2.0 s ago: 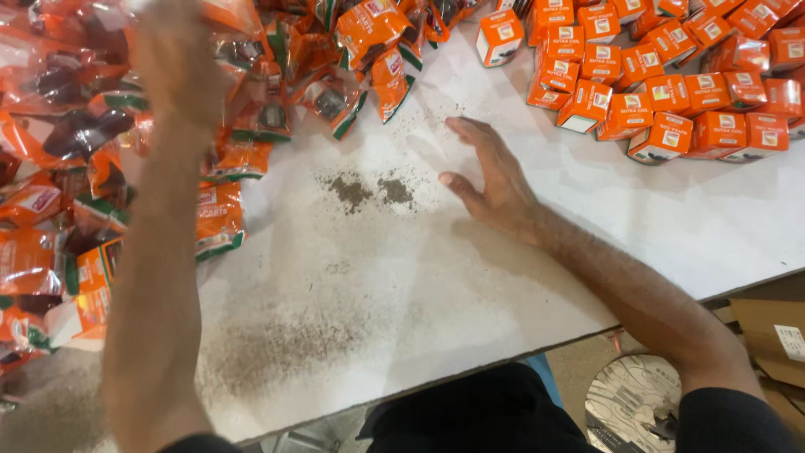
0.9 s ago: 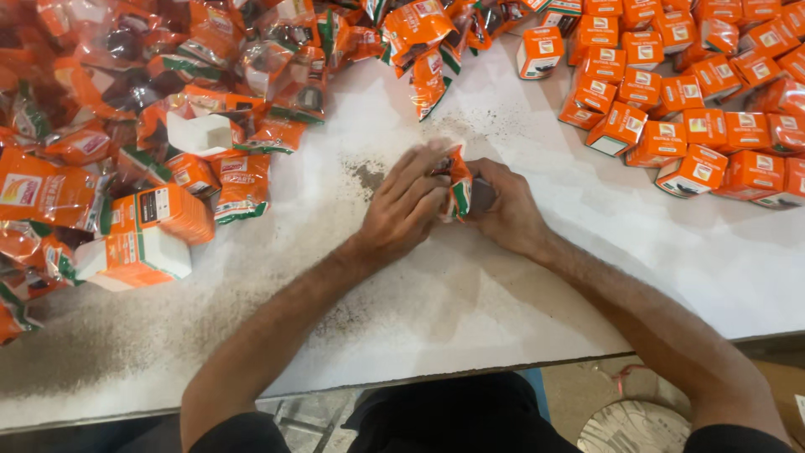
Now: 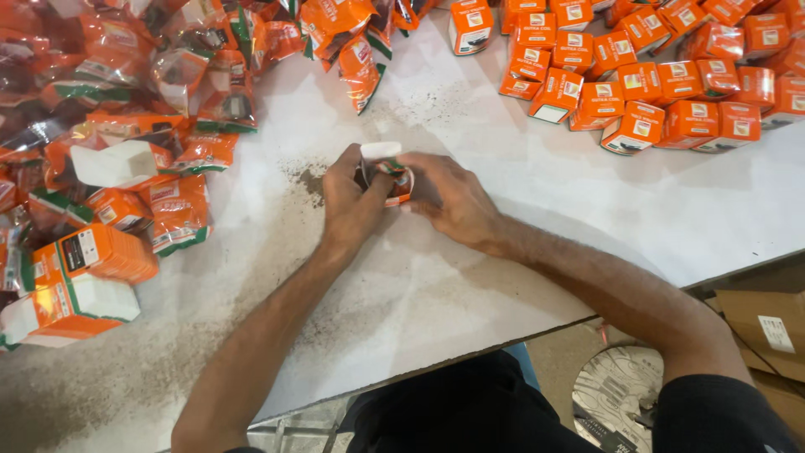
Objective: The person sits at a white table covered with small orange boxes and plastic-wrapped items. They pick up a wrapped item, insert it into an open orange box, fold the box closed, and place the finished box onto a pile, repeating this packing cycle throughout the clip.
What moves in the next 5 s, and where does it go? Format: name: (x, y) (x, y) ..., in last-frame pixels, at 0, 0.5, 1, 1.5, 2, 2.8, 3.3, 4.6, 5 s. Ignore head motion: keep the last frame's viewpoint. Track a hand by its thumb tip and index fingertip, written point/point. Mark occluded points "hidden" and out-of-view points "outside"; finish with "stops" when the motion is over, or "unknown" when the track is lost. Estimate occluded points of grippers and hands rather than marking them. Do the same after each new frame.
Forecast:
small orange box: (387, 176) (385, 181) (391, 188) (418, 151) (613, 16) stops
small orange box: hidden hidden hidden hidden outside (397, 177) (404, 184) stops
orange plastic-wrapped item: (360, 73) (360, 73) (360, 73) (360, 73) (360, 73) (319, 159) (396, 187) hidden hidden
left hand: (385, 172)/(387, 157) (377, 170)/(380, 170) (383, 204)/(387, 184) (395, 181)/(399, 156) (467, 68)/(486, 50) (329, 163)/(314, 129) (401, 202)/(400, 177) (394, 206)/(393, 184) (404, 217)/(397, 194)
right hand: (405, 210)/(401, 154) (406, 209)/(394, 170) (402, 207)/(413, 173) (431, 167)/(415, 134) (495, 113)/(560, 54) (408, 207)/(412, 157) (406, 215)/(409, 163) (412, 202)/(421, 167) (416, 208)/(400, 186)

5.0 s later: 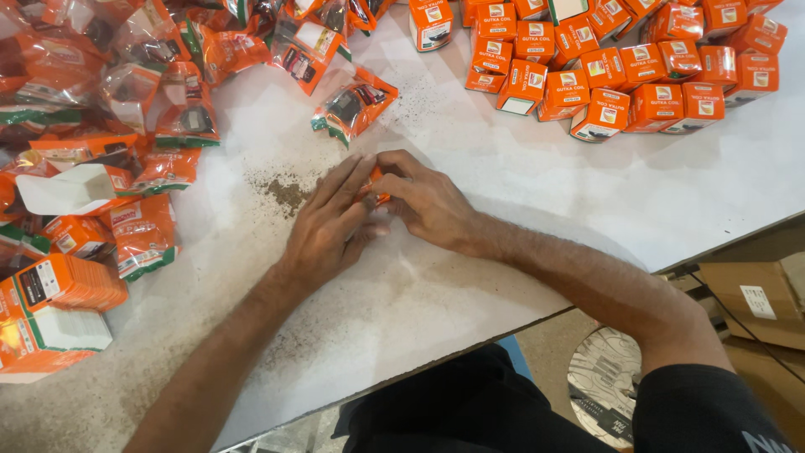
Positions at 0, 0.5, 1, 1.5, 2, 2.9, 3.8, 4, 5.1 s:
small orange box: (375, 185) outside stops
small orange box: hidden hidden hidden (394, 161) (400, 192) (362, 183) (371, 193) (370, 193) (634, 34)
orange plastic-wrapped item: (355, 106) (355, 106) (355, 106) (365, 101) (369, 204) (370, 189) hidden hidden hidden
small orange box: hidden hidden (415, 17) (415, 17) (415, 17) (415, 17) (415, 17) (415, 17) (393, 125)
left hand: (379, 219)/(370, 197) outside unknown
right hand: (392, 208)/(373, 188) (415, 151)/(419, 104) (418, 145)/(448, 81) (397, 191)/(401, 138) (394, 210)/(379, 168) (383, 217)/(380, 164) (381, 212)/(386, 172) (385, 211)/(375, 185) (439, 132)/(458, 63)

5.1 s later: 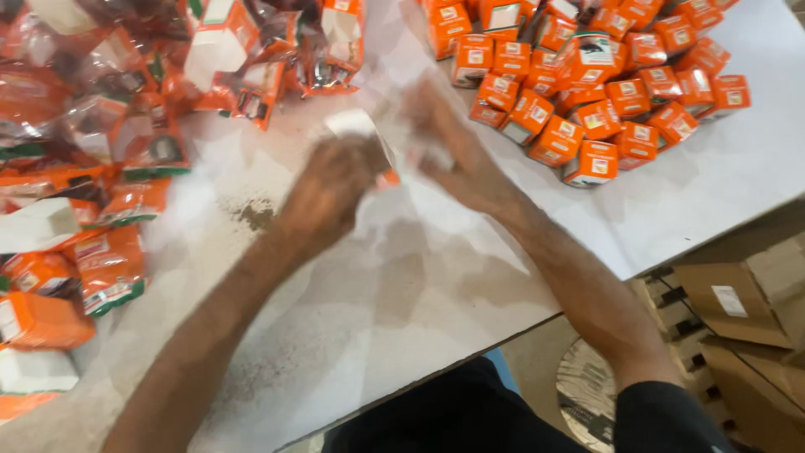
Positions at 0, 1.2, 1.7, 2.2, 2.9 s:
small orange box: (366, 147) (373, 212) (339, 205) (343, 209) (356, 215)
orange plastic-wrapped item: (253, 92) (353, 224) (346, 214) hidden hidden
left hand: (357, 176)/(375, 161) (359, 235)/(348, 211) (338, 198)/(333, 199) (342, 212)/(336, 196) (351, 231)/(339, 231)
right hand: (411, 153)/(426, 87) (363, 233)/(352, 189) (358, 237)/(350, 192) (361, 234)/(353, 204) (360, 233)/(347, 214)

